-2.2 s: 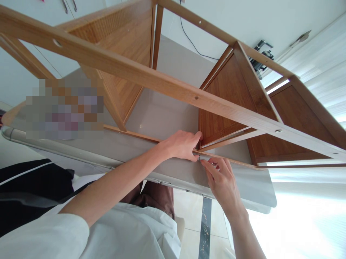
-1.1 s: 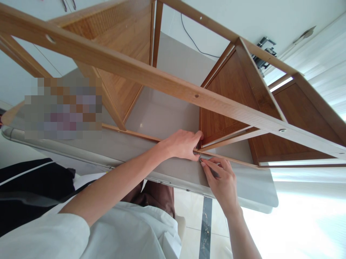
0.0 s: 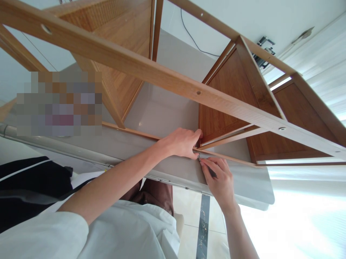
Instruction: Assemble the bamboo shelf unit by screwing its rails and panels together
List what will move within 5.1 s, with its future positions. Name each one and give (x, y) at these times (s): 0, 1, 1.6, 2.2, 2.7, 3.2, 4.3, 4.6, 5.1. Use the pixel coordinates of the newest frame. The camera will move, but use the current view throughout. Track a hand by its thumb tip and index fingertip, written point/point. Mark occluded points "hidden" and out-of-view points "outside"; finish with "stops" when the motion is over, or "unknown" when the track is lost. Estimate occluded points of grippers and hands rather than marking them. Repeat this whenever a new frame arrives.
small dark hex key: (207, 166) (204, 161) (204, 160) (206, 166) (206, 167) (205, 161) (203, 161) (205, 160) (205, 158)
right hand: (205, 165)/(201, 161) (213, 167)/(201, 160) (210, 166)/(201, 160) (204, 164)/(200, 160) (205, 165)/(202, 161) (207, 166)/(201, 159) (207, 166)/(200, 160) (209, 166)/(201, 159) (212, 168)/(202, 159)

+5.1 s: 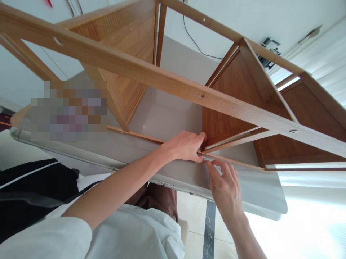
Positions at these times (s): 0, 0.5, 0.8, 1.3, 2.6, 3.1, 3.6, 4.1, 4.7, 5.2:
small dark hex key: (209, 162) (210, 170) (209, 165) (209, 163) (208, 165) (208, 163) (209, 163) (208, 165) (208, 170) (208, 166)
right hand: (217, 172)/(206, 163) (210, 168)/(206, 163) (211, 170)/(207, 163) (218, 172)/(206, 163) (211, 170)/(205, 163) (214, 170)/(205, 163) (216, 170)/(205, 163) (210, 168)/(205, 163) stops

